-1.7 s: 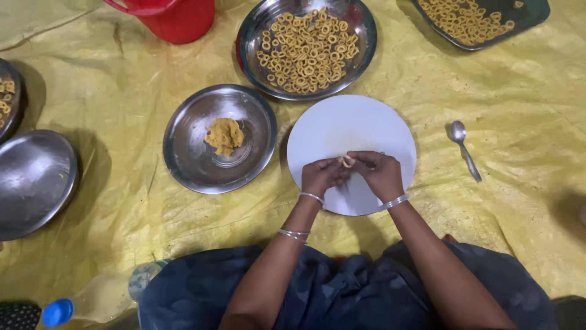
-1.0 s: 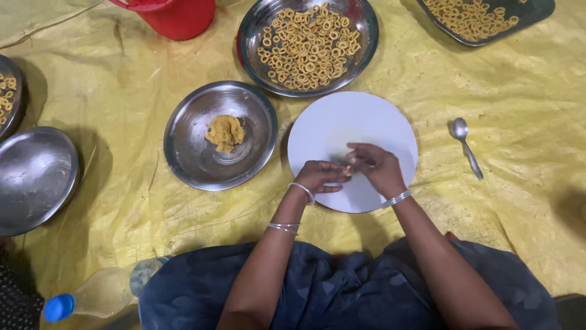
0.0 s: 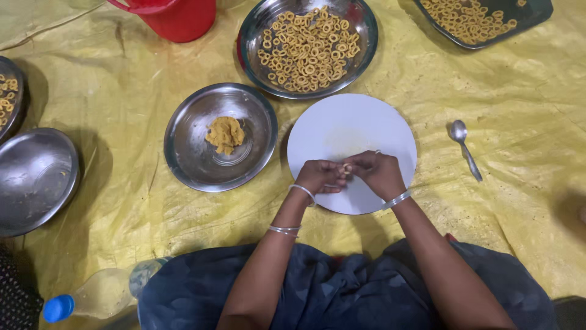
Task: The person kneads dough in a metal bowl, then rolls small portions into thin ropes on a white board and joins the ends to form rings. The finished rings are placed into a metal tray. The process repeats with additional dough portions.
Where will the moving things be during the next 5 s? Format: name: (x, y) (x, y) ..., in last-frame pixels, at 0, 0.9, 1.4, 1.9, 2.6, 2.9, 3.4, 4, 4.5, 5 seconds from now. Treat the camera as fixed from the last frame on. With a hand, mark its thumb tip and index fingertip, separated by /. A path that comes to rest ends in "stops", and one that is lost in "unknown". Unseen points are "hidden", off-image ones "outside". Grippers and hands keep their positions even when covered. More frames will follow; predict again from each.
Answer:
steel mixing bowl: (221, 138) (221, 138) (221, 138) (221, 138) (221, 138) (221, 138) (226, 148) (268, 176) (290, 168) (289, 171)
lump of yellow dough: (224, 135) (224, 135) (224, 135) (224, 135) (223, 132) (226, 134) (236, 140) (295, 152) (314, 145) (314, 151)
left hand: (341, 169)/(342, 170) (342, 169)/(342, 171) (343, 163)/(343, 168) (303, 67)/(302, 56) (238, 139)/(204, 123) (237, 145)/(212, 123) (209, 172)/(194, 173) (248, 178)/(246, 176) (261, 171)/(258, 163) (260, 167)/(260, 154)
right hand: (349, 168)/(350, 161) (348, 169)/(345, 163) (375, 153)/(382, 128) (367, 149)/(379, 129) (370, 154)/(376, 131) (368, 156)/(370, 136) (362, 170)/(362, 156) (331, 182)/(327, 153) (304, 169)/(313, 136) (301, 143)/(317, 135)

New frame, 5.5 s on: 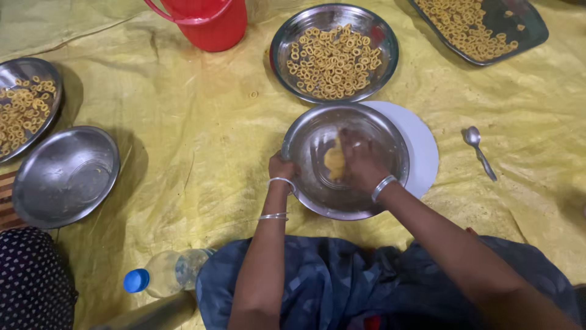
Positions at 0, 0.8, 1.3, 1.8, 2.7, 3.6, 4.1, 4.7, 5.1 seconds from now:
steel mixing bowl: (345, 160) (344, 158) (348, 155) (347, 156) (355, 159) (352, 160) (357, 155) (382, 151) (387, 145)
lump of yellow dough: (336, 160) (328, 155) (329, 153) (330, 155) (346, 167) (341, 162) (341, 150) (372, 181) (360, 168)
left hand: (298, 168)/(295, 154) (311, 154)/(285, 142) (334, 172)/(309, 124) (331, 169)/(316, 146) (328, 159)/(320, 155) (304, 158)/(292, 140) (308, 165)/(298, 147) (334, 160)/(322, 137) (334, 156)/(322, 134)
right hand: (334, 180)/(342, 127) (340, 153)/(339, 143) (328, 174)/(349, 130) (332, 165)/(336, 142) (350, 160)/(349, 163) (330, 174)/(347, 136) (333, 144)/(333, 142) (370, 193)/(363, 167) (345, 151)/(351, 150)

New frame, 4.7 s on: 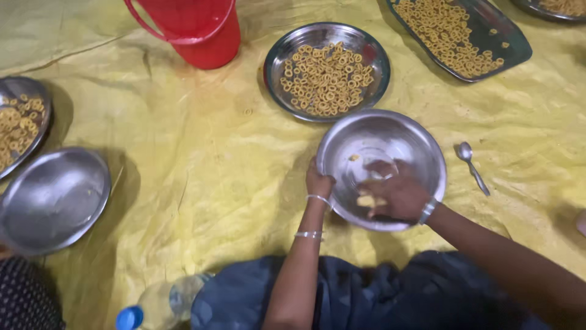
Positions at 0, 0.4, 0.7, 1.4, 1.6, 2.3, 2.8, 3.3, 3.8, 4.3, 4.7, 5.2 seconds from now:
lump of yellow dough: (371, 199) (358, 183) (362, 184) (352, 180) (345, 168) (386, 185) (358, 178) (385, 200) (354, 191) (360, 183) (373, 202) (359, 185)
left hand: (332, 178)/(319, 154) (332, 174)/(319, 151) (330, 172)/(325, 152) (330, 179)/(323, 159) (329, 177)/(325, 159) (327, 181)/(317, 161) (324, 181)/(318, 161) (330, 187)/(323, 161) (332, 187)/(325, 161) (329, 184)/(325, 165) stops
right hand: (370, 213)/(362, 186) (343, 169)/(349, 168) (363, 190)/(354, 167) (352, 192)/(347, 172) (339, 169)/(346, 157) (376, 196)/(391, 166) (334, 158)/(343, 157) (394, 206)/(379, 173) (348, 191)/(348, 174) (376, 195)/(367, 172) (367, 209)/(381, 174) (351, 181)/(360, 168)

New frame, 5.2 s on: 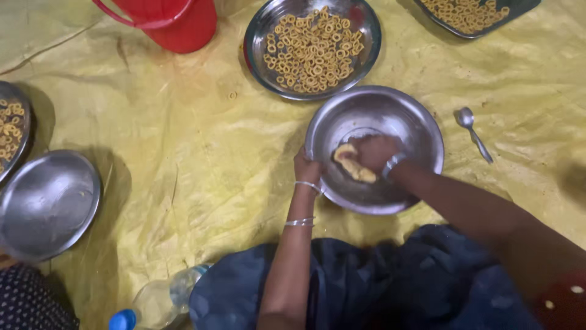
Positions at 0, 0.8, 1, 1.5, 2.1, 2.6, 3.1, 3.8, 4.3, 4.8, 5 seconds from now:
lump of yellow dough: (353, 163) (384, 137) (395, 115) (372, 169) (346, 151) (359, 168) (388, 170) (381, 173) (365, 171) (379, 180) (366, 170)
right hand: (345, 159)/(353, 145) (399, 149)/(394, 123) (406, 131)/(407, 106) (388, 176)/(387, 142) (339, 155)/(349, 137) (374, 175)/(357, 163) (411, 160)/(413, 143) (380, 160)/(386, 145) (364, 172)/(358, 156) (378, 190)/(377, 164) (364, 190)/(362, 153)

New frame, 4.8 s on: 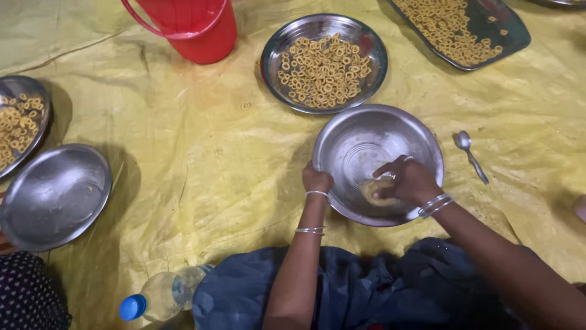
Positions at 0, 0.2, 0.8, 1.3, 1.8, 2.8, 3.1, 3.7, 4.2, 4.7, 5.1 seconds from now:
lump of yellow dough: (379, 191) (367, 181) (374, 154) (374, 170) (357, 153) (364, 196) (361, 179) (373, 176) (356, 178) (354, 146) (380, 176)
left hand: (329, 176)/(322, 161) (328, 174)/(324, 162) (329, 172)/(325, 161) (325, 172)/(319, 159) (327, 174)/(326, 163) (334, 176)/(329, 160) (333, 173)/(331, 160) (329, 174)/(324, 157) (329, 174)/(316, 151) stops
right hand: (378, 200)/(378, 176) (364, 200)/(364, 165) (371, 150)/(380, 138) (394, 176)/(395, 146) (356, 152)/(360, 149) (372, 205)/(355, 185) (360, 175)/(363, 170) (381, 198)/(368, 181) (357, 189)/(345, 174) (355, 140)/(360, 130) (391, 168)/(395, 158)

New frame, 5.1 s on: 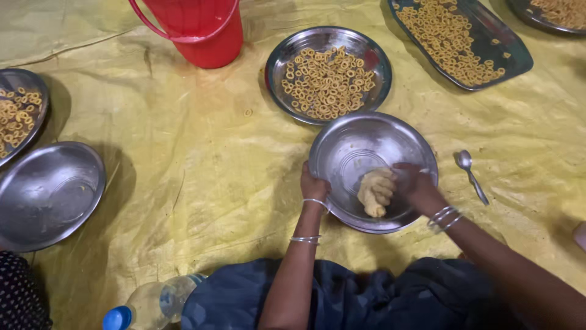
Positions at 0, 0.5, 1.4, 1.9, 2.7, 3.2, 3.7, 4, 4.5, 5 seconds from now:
lump of yellow dough: (376, 191) (357, 176) (365, 198) (346, 179) (383, 173) (364, 160) (366, 169) (365, 157) (383, 191) (363, 182)
left hand: (327, 185)/(317, 163) (329, 184)/(320, 159) (326, 181)/(317, 158) (323, 172)/(318, 159) (326, 182)/(319, 164) stops
right hand: (388, 183)/(392, 174) (348, 194)/(351, 162) (378, 214)/(357, 182) (337, 178)/(343, 168) (376, 187)/(393, 154) (348, 171)/(368, 145) (353, 178)/(367, 161) (348, 148)/(366, 145) (385, 208)/(393, 181) (356, 174)/(364, 165)

